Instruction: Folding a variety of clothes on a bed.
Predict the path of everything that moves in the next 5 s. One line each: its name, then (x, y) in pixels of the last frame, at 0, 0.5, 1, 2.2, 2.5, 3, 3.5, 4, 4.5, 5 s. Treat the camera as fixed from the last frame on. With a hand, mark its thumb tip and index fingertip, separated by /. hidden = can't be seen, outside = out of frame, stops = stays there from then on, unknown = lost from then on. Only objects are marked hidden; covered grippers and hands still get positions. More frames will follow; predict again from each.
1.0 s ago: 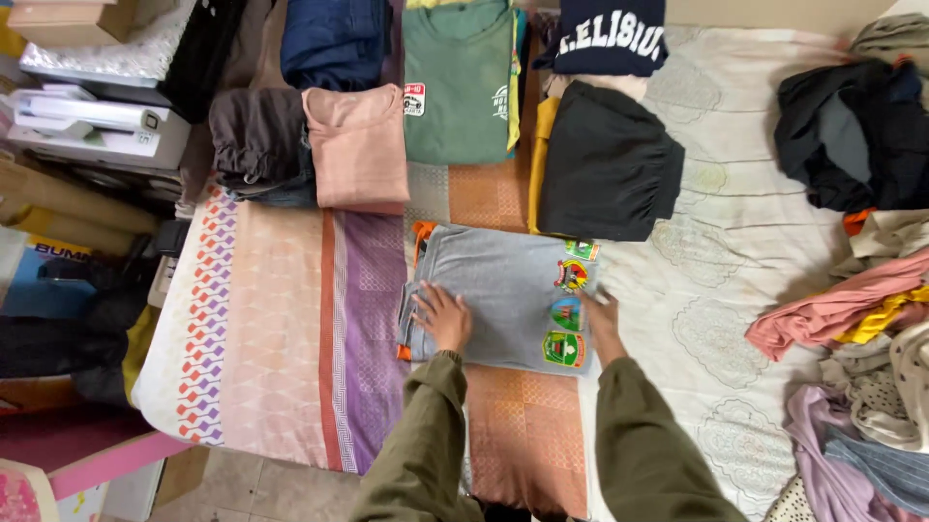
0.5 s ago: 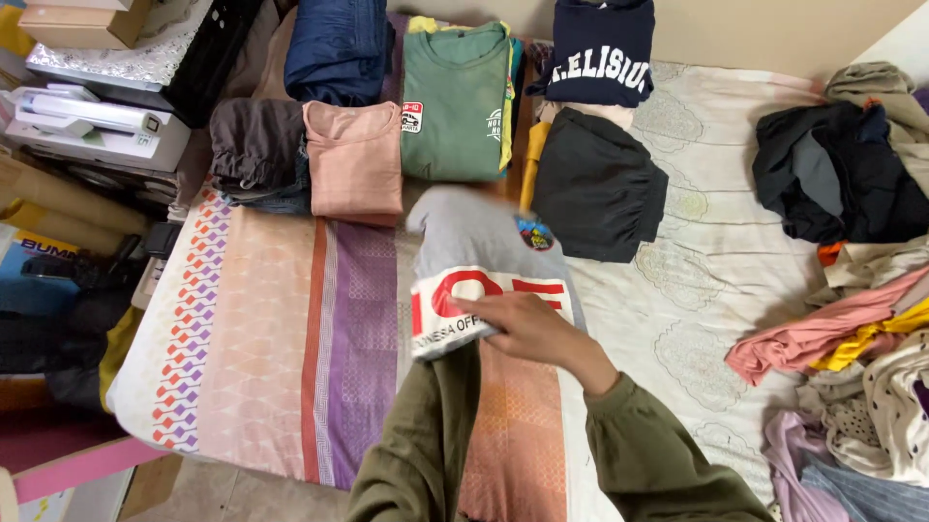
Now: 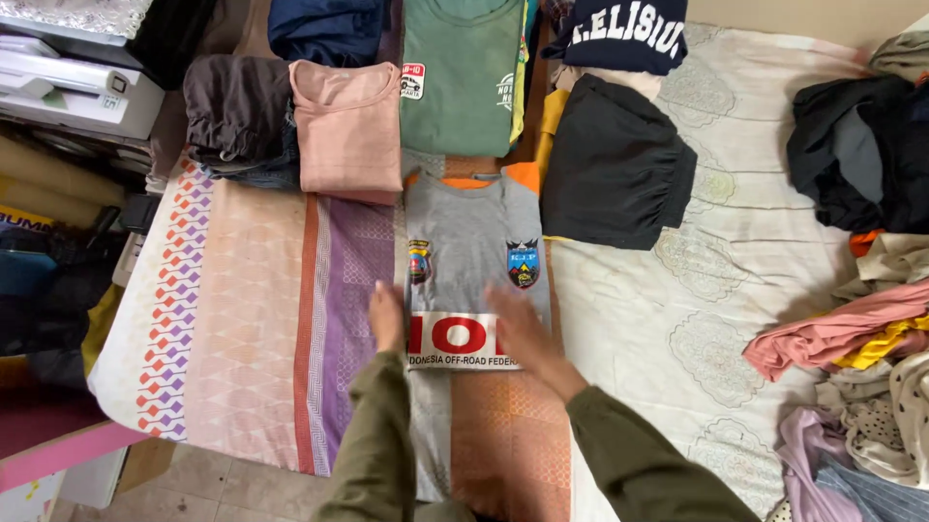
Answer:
gray and orange IOF T-shirt: (473, 270) (478, 270) (478, 272) (470, 43) (472, 67) (491, 50) stops
left hand: (383, 280)/(391, 279) (455, 295)/(427, 272) (449, 297)/(412, 255) (430, 59)/outside (464, 98)/(457, 39) (714, 209)/(741, 151) outside outside outside outside
right hand: (491, 326)/(486, 287) (519, 297)/(544, 271) (520, 294)/(535, 264) (521, 84)/(558, 33) (524, 115)/(556, 76) (781, 241)/(818, 213) outside outside outside outside

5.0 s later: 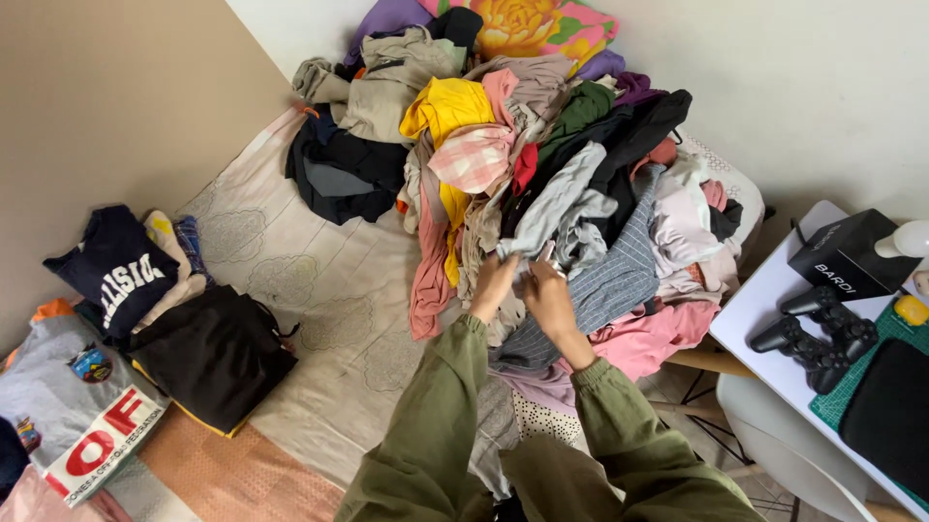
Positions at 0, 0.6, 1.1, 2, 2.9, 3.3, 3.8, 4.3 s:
light gray cartoon-print shirt: (559, 213) (512, 254) (463, 286) outside outside outside outside outside
left hand: (516, 254)/(520, 265) (448, 281)/(449, 273) (354, 337)/(369, 319) outside outside/(236, 514) outside/(218, 508) outside outside
right hand: (528, 279)/(529, 272) (520, 287)/(527, 272) (520, 243)/(528, 235) (298, 389)/(313, 375) (242, 497)/(225, 476) outside/(188, 508) outside (228, 484)/(222, 473)

